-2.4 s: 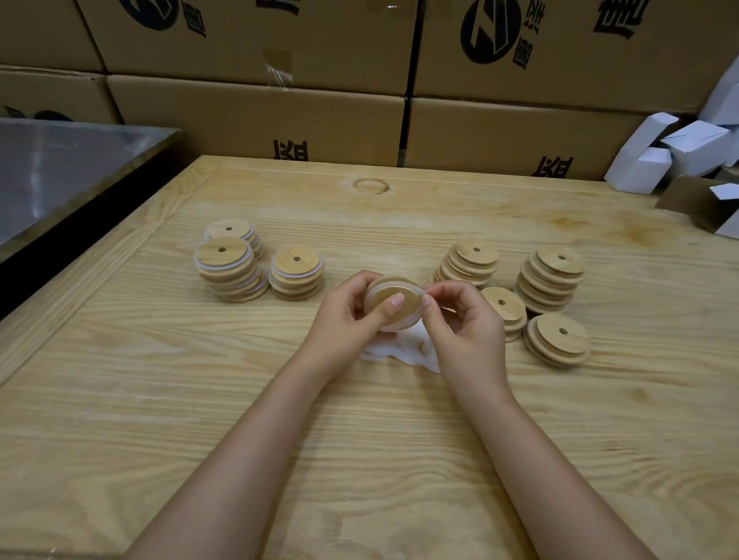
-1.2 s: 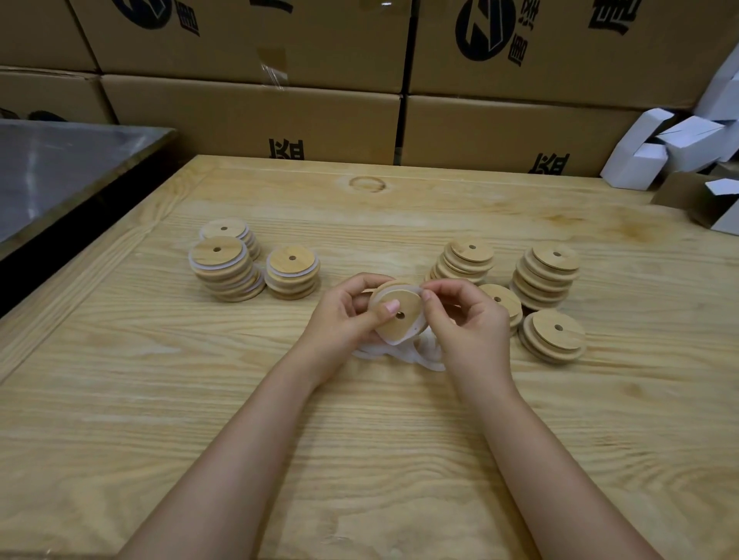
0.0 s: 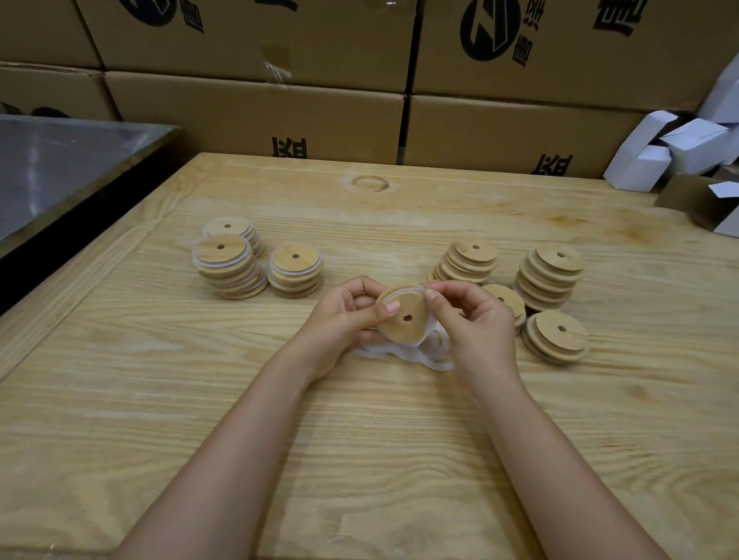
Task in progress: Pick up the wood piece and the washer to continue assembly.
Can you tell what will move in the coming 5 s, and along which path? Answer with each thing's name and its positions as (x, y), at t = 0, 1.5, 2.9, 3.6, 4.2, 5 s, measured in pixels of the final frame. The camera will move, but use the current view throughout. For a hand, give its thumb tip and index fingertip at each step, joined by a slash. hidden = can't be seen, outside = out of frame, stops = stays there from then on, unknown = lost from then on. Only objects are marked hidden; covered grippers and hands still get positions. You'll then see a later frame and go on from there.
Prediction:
round wooden lid with hole: (405, 315) (393, 316) (380, 305) (377, 306) (323, 253) (292, 252)
white silicone washer ring: (405, 316) (394, 315) (383, 306) (378, 309) (323, 256) (292, 256)
left hand: (402, 310)/(394, 300) (389, 304)/(391, 288) (367, 290)/(377, 280) (369, 285)/(379, 279) (347, 264)/(305, 234) (304, 258)/(262, 230)
right hand: (427, 290)/(425, 288) (414, 300)/(413, 301) (412, 310)/(410, 321) (418, 297)/(416, 296) (409, 303)/(403, 295) (415, 304)/(403, 307)

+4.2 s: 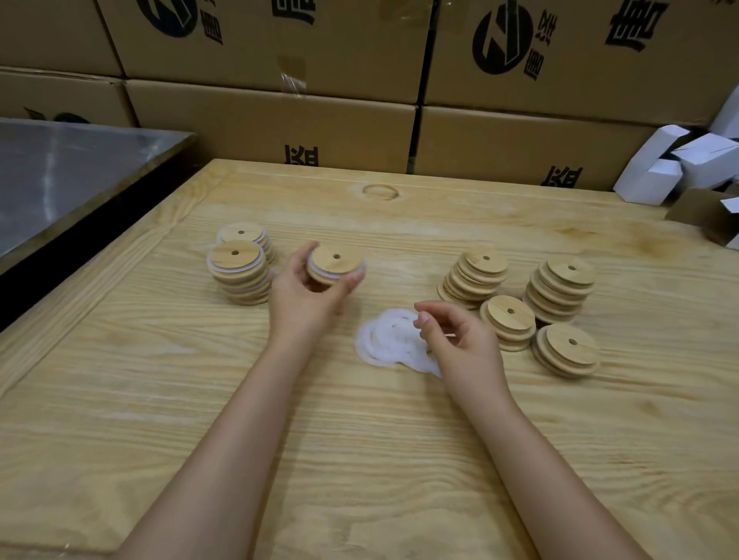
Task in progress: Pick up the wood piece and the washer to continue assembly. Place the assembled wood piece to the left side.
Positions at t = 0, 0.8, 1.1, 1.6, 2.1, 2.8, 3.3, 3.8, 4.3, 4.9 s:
round wooden lid with hole: (336, 261) (305, 260) (311, 256) stops
white silicone washer ring: (336, 264) (305, 263) (311, 260) stops
round wooden lid with hole: (509, 314) (509, 314) (501, 310) (487, 315) (410, 319) (387, 303) (390, 301) (407, 319) stops
white silicone washer ring: hidden hidden hidden hidden hidden hidden (424, 320) (407, 320) stops
left hand: (359, 272)/(318, 242) (317, 265)/(275, 237) (309, 263)/(286, 233) (358, 281)/(360, 279) (407, 312)/(414, 313) (381, 298)/(392, 279) (383, 294)/(397, 278) (405, 299)/(410, 303) (400, 301)/(394, 304) (392, 299)/(396, 302)
right hand: (420, 313)/(415, 305) (426, 314)/(414, 316) (490, 308)/(508, 288) (465, 320)/(500, 292) (391, 340)/(414, 288) (455, 331)/(450, 328) (443, 314)/(441, 313) (425, 305)/(427, 305) stops

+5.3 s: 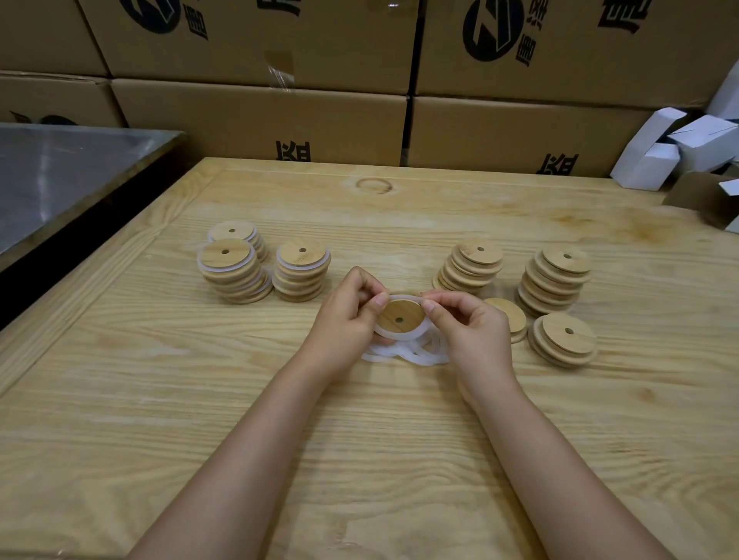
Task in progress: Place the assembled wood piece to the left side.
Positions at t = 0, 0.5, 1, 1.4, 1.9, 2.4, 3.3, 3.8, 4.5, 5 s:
round wooden lid with hole: (401, 316) (401, 315) (395, 312) (399, 300) (411, 301) (400, 308) (401, 304) (401, 305) (400, 309) (394, 307)
white silicone washer ring: (401, 318) (401, 316) (395, 313) (399, 302) (411, 301) (400, 310) (402, 308) (402, 307) (401, 309) (396, 309)
left hand: (381, 294)/(382, 298) (389, 297)/(399, 285) (381, 307)/(390, 292) (384, 298)/(386, 281) (397, 302)/(390, 288) (394, 297)/(401, 277) (393, 298)/(390, 280) (388, 292)/(388, 278) (396, 294)/(399, 276) (385, 294)/(393, 276)

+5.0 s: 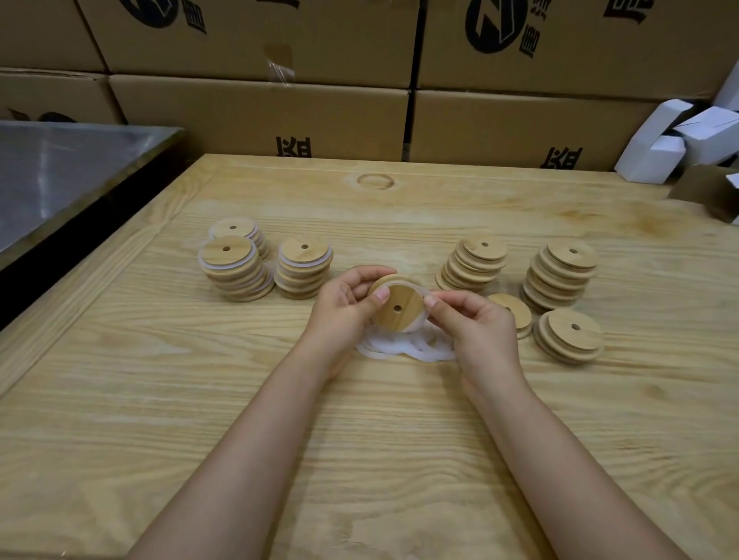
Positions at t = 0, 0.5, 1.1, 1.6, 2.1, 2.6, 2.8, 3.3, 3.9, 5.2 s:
round wooden lid with hole: (397, 304) (408, 298) (400, 298) (402, 304) (394, 322) (386, 314) (382, 312) (382, 311) (387, 313) (404, 305)
white silicone washer ring: (400, 306) (411, 298) (402, 299) (405, 306) (394, 320) (386, 311) (382, 310) (382, 310) (386, 313) (404, 304)
left hand: (389, 291)/(396, 273) (398, 295)/(400, 270) (382, 294)/(394, 270) (383, 297)/(399, 284) (388, 302)/(405, 291) (378, 304)/(400, 296) (377, 303)/(400, 294) (371, 301)/(392, 281) (386, 298)/(391, 269) (406, 322)/(417, 308)
right hand: (424, 298)/(422, 298) (433, 296)/(433, 297) (428, 294)/(431, 296) (439, 291)/(430, 298) (424, 308)/(421, 307) (428, 305)/(419, 302) (419, 307)/(415, 303) (421, 306)/(418, 308) (412, 306)/(408, 310) (424, 303)/(424, 301)

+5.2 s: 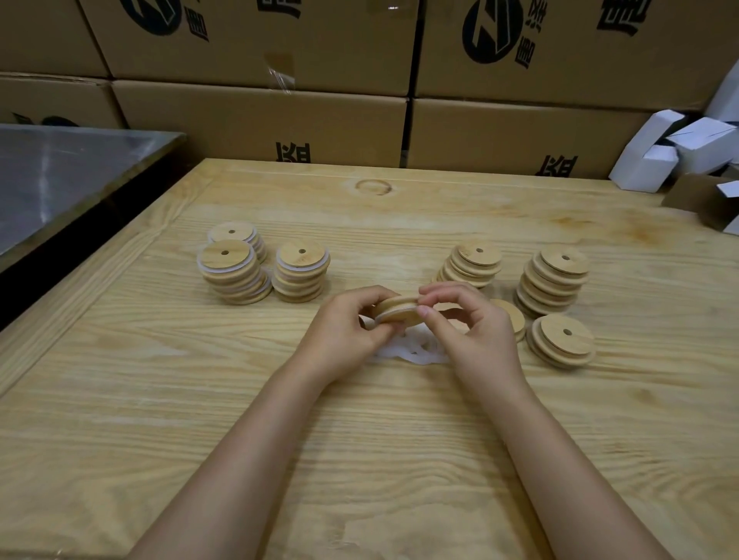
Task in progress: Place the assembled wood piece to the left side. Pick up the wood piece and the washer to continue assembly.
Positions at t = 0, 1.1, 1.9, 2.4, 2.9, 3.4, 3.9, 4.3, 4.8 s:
round wooden lid with hole: (400, 309) (299, 241) stops
white silicone washer ring: (400, 308) (299, 245) stops
round wooden lid with hole: (567, 335) (567, 335) (567, 335) (529, 316) (495, 298) (404, 313) (370, 284) (388, 300) (406, 314)
white silicone washer ring: hidden hidden hidden hidden hidden hidden hidden (421, 332) (402, 317)
left hand: (402, 326)/(412, 312) (305, 248)/(271, 232) (294, 243)/(261, 216) (371, 303)/(362, 310) (365, 293)/(365, 274) (404, 307)/(409, 296) (364, 282)/(362, 263) (384, 303)/(383, 270) (397, 290)/(410, 278)
right hand: (419, 308)/(419, 305) (439, 300)/(432, 299) (493, 306)/(493, 293) (530, 328)/(557, 309) (474, 293)/(503, 260) (389, 331)/(398, 267) (432, 332)/(421, 318) (436, 322)/(429, 320) (415, 304)/(418, 300)

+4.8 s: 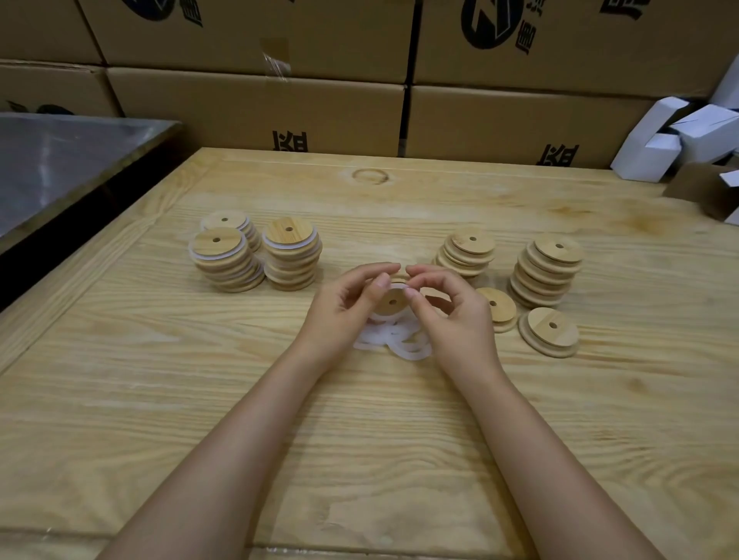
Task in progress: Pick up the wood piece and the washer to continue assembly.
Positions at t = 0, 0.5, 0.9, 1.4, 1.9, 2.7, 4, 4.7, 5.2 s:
round wooden lid with hole: (391, 299) (397, 301) (396, 299) (396, 297) (387, 289) (384, 286) (390, 285) (379, 289) (381, 291)
white silicone washer ring: (391, 304) (397, 303) (396, 303) (397, 302) (388, 293) (384, 290) (389, 289) (381, 294) (383, 295)
left hand: (387, 277)/(400, 265) (387, 287)/(385, 285) (379, 288)/(376, 289) (377, 289)/(390, 260) (361, 291)/(380, 267) (363, 289)/(375, 267) (371, 288)/(373, 270) (375, 283)/(376, 271) (377, 282)/(376, 270)

